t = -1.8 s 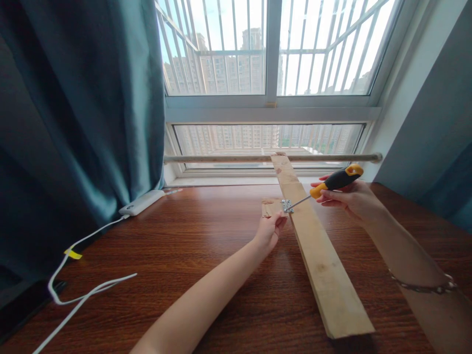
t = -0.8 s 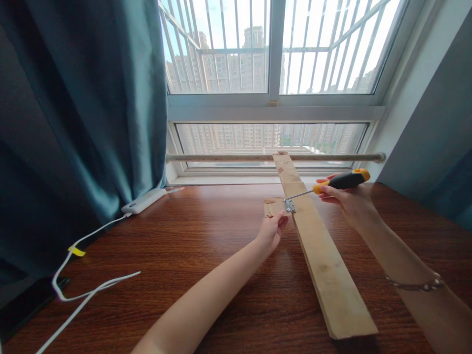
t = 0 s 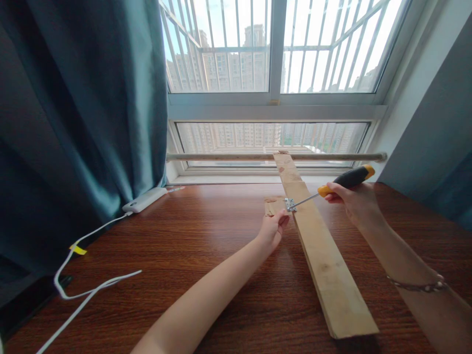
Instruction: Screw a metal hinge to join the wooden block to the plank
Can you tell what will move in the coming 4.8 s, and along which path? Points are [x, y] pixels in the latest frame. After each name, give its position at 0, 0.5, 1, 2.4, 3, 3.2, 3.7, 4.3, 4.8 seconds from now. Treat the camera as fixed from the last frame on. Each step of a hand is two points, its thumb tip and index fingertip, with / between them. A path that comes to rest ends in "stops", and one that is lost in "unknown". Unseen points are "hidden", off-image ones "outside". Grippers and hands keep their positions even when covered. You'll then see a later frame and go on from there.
yellow and black screwdriver: [338, 184] [339, 188] [351, 186] hidden hidden hidden hidden hidden hidden
right hand: [326, 183]/[331, 185] [327, 195]/[325, 183] [346, 173]/[346, 181] [316, 210]/[318, 206] [286, 199]/[286, 200] [286, 198]/[287, 200] [288, 198]/[287, 195] [287, 199]/[286, 198] [286, 199]/[288, 201]

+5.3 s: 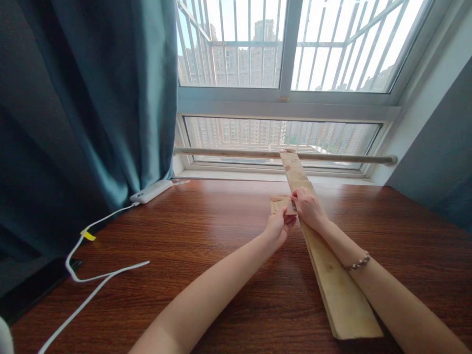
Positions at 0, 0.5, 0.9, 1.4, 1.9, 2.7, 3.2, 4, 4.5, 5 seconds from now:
right hand: [293, 196]/[292, 199] [293, 195]/[293, 197] [314, 180]/[314, 187] [296, 208]/[296, 207] [295, 206]/[296, 206] [295, 206]/[295, 206] [295, 205]/[295, 205] [298, 198]/[297, 198] stops

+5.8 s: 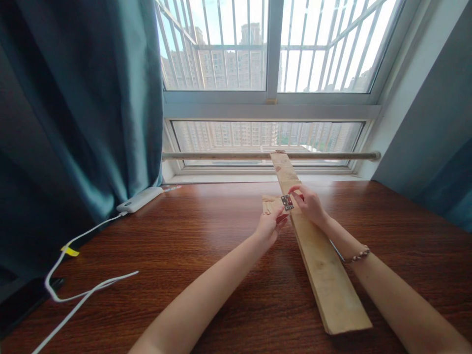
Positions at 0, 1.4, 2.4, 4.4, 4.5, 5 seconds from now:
small wooden block: [273, 206] [271, 206] [271, 206] [202, 241] [203, 242] [205, 236]
small metal hinge: [287, 203] [285, 204] [284, 203] [205, 234] stops
left hand: [284, 207]/[282, 204] [281, 207]/[282, 204] [281, 206]/[282, 205] [205, 239]/[210, 225] stops
right hand: [292, 193]/[290, 192] [290, 207]/[291, 207] [285, 206]/[285, 206] unknown

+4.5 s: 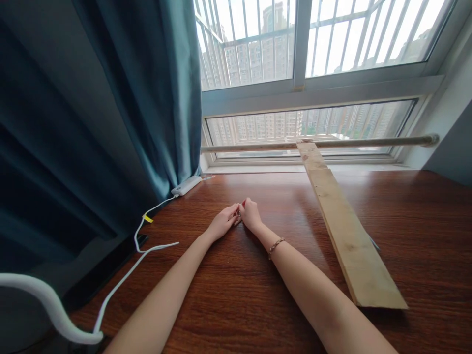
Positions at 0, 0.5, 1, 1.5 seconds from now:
small wooden block: [237, 219] [238, 215] [237, 208] [234, 210]

